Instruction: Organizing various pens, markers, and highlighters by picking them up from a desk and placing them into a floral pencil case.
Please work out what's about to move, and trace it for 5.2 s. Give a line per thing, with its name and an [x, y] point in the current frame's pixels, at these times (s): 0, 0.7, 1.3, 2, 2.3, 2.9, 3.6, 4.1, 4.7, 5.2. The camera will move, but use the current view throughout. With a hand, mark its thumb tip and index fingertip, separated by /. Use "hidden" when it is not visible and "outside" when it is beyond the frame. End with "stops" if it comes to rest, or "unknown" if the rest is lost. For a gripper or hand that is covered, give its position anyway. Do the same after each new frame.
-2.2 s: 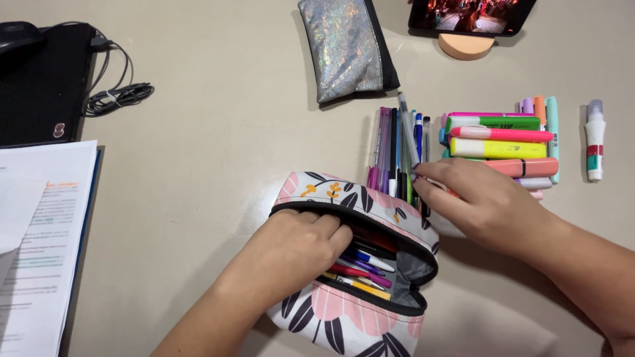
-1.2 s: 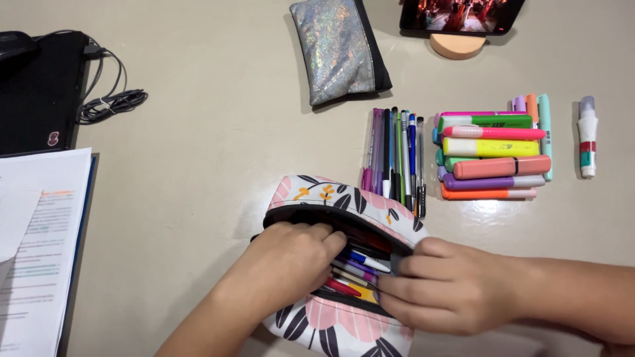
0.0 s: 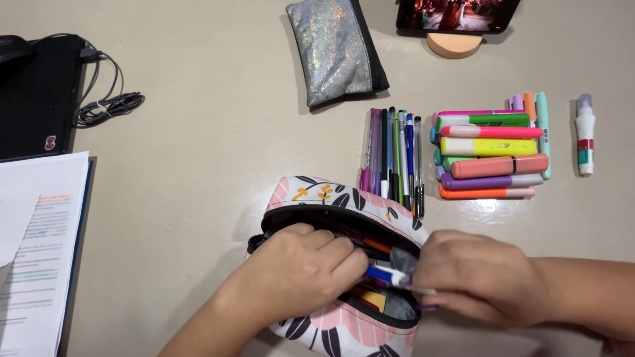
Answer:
floral pencil case: [342, 270] [342, 271] [343, 271] [340, 271] [339, 270] [340, 270] [343, 271] [336, 280] stops
blue pen with white cap: [377, 274] [427, 161] [386, 152] stops
purple pen: hidden [356, 265] [356, 265] [350, 270] [367, 263] [392, 297] [397, 144] [393, 151] [386, 159] [386, 159]
clear pen with red cap: hidden hidden hidden hidden hidden hidden [339, 297] [354, 306] [337, 301] [337, 301]
left hand: [346, 253]/[338, 269] [316, 248]/[325, 254] [305, 253]/[322, 256] [302, 255]/[321, 253] [322, 256]/[329, 261] [374, 277]/[375, 276] [306, 268]/[297, 284] [338, 309]/[315, 316] [312, 266]/[333, 256] [311, 253]/[338, 233]
right hand: [429, 303]/[412, 289] [472, 211]/[457, 206] [404, 206]/[389, 194] [419, 298]/[394, 287] [436, 287]/[399, 272] [432, 320]/[406, 311] [413, 188]/[412, 182] [412, 191]/[395, 186] [428, 280]/[402, 262] [399, 288]/[377, 280]

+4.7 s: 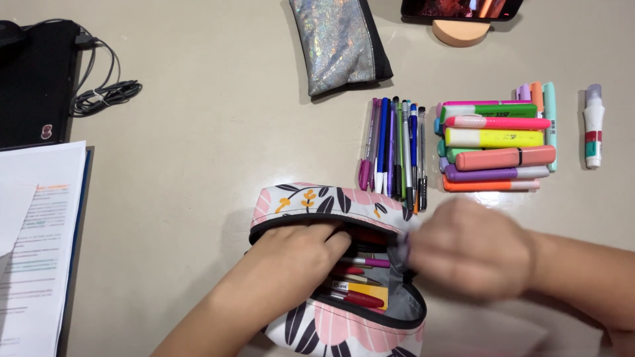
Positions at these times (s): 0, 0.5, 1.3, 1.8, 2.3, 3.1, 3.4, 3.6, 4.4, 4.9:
gray pen with orange cap: hidden hidden [335, 251] [356, 257] [529, 194] [399, 154] stops
black pen: hidden hidden hidden [371, 267] [387, 259] [378, 252] [379, 252] [385, 253] [544, 190] [399, 154]
left hand: [314, 258]/[335, 248] [313, 246]/[341, 225] [287, 290]/[316, 255] [321, 268]/[335, 260] [333, 261]/[351, 250] [336, 261]/[329, 257] [346, 256]/[329, 250] [348, 259]/[332, 252] [319, 253]/[314, 251] [323, 268]/[316, 251]
right hand: [433, 274]/[406, 255] [403, 282]/[380, 273] [424, 256]/[391, 242] [451, 305]/[400, 263] [615, 195]/[568, 172] [423, 184]/[400, 171] [483, 274]/[462, 264] [507, 266]/[477, 249] [549, 177]/[561, 213] [420, 191]/[408, 188]

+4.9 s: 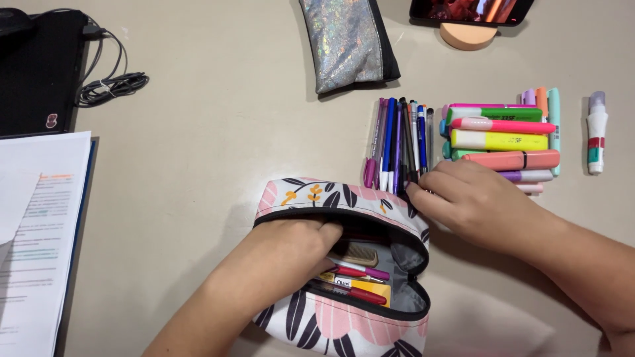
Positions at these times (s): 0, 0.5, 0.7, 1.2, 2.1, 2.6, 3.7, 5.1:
gray pen with magenta cap: [347, 266] [347, 266] [351, 261] [378, 265] [482, 182] [399, 146] [387, 143] [387, 143]
red pen: [342, 270] [342, 270] [343, 254] [363, 262] [361, 250] [350, 252] [433, 240] [395, 144]
left hand: [327, 265]/[320, 249] [320, 270]/[326, 255] [313, 261]/[329, 251] [364, 265]/[351, 259] [368, 289]/[360, 271] [356, 298]/[349, 272] [373, 264]/[355, 260] [331, 308]/[328, 266]
right hand: [426, 192]/[414, 188] [440, 262]/[419, 242] [435, 273]/[414, 260] [430, 270]/[412, 241] [528, 227]/[534, 209] [415, 200]/[395, 190] [486, 234]/[467, 222] [402, 266]/[379, 246]

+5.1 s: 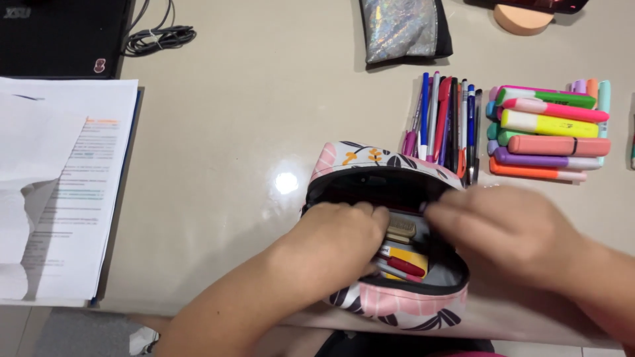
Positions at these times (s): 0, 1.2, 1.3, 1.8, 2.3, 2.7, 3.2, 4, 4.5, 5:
floral pencil case: [385, 236] [394, 236] [394, 237] [405, 235] [403, 234] [395, 237] stops
clear pen with black cap: hidden [386, 226] [393, 230] [440, 253] [602, 240] [476, 128] [448, 129] stops
left hand: [372, 270]/[373, 229] [363, 219]/[372, 203] [351, 209]/[370, 203] [426, 239]/[430, 237] [396, 202]/[399, 211] [371, 203]/[380, 217] [372, 216]/[374, 217] [372, 197]/[406, 175] [374, 205]/[403, 185] [371, 232]/[392, 224]
right hand: [457, 230]/[436, 209] [480, 267]/[459, 257] [483, 269]/[458, 260] [490, 268]/[527, 226] outside [512, 170]/[495, 159] [479, 167]/[468, 151] [479, 247]/[460, 233] [472, 245]/[461, 231] [488, 279]/[451, 273]

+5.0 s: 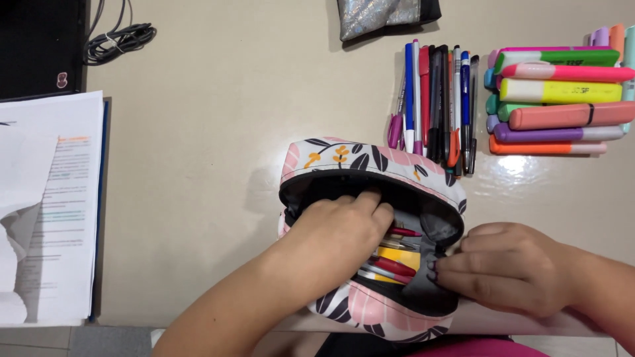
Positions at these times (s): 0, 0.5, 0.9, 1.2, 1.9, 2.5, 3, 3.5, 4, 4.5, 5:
slim dark pink pen: [395, 231] [438, 244] [466, 278] [465, 276] [457, 96] [456, 105] [456, 105] [456, 105] [456, 105] [456, 105] hidden
gray pen with pink cap: hidden hidden hidden hidden [391, 279] [388, 250] [386, 229] [391, 228] [475, 281] [525, 125] [463, 98]
clear pen with red cap: [377, 262] hidden hidden hidden [389, 269] [372, 262] [384, 218] [384, 209] [384, 209] hidden hidden
yellow staple box: [395, 259] [395, 259] [395, 259] [395, 259] [395, 259] [395, 259] [399, 235] [403, 239] [417, 232] stops
small beige comb: [354, 221] [354, 221] [354, 221] [354, 221] [354, 221] [354, 221] [369, 200] [365, 201] stops
left hand: [353, 233]/[376, 222] [405, 246]/[397, 252] [438, 255]/[434, 267] [442, 249]/[441, 254] [353, 301]/[359, 292] [336, 307]/[341, 319] [339, 249]/[362, 241] [343, 233]/[362, 230] [430, 258]/[442, 255] [368, 215]/[380, 221] [361, 218]/[370, 224]
right hand: [476, 286]/[437, 277] [481, 271]/[491, 247] [511, 290]/[490, 281] [527, 320]/[510, 307] [476, 156]/[463, 141] [460, 355]/[439, 332] [464, 332]/[436, 324] [464, 322]/[445, 296] [510, 322]/[498, 307] [553, 177]/[535, 171] [472, 168]/[465, 146]

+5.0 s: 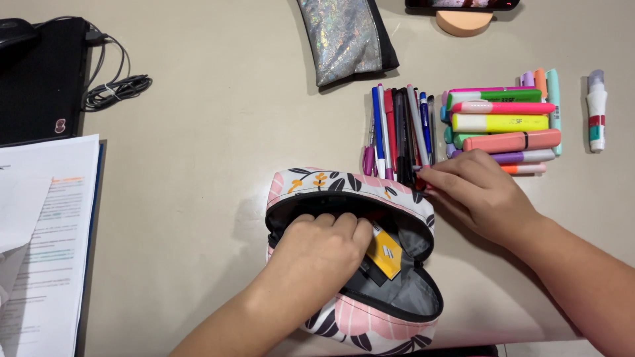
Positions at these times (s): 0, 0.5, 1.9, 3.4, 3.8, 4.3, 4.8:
clear pen with red cap: hidden hidden [415, 269] [429, 134] [417, 141] [406, 140] [406, 140]
left hand: [341, 241]/[349, 245] [331, 244]/[343, 239] [398, 253]/[403, 252] [343, 232]/[349, 243] [342, 234]/[347, 242] [354, 258]/[352, 223] outside/[315, 354]
right hand: [431, 191]/[424, 173] [440, 199]/[435, 180] [465, 293]/[452, 278] [460, 178]/[454, 167] [439, 194]/[430, 181] [441, 210]/[444, 191] [435, 322]/[405, 332]

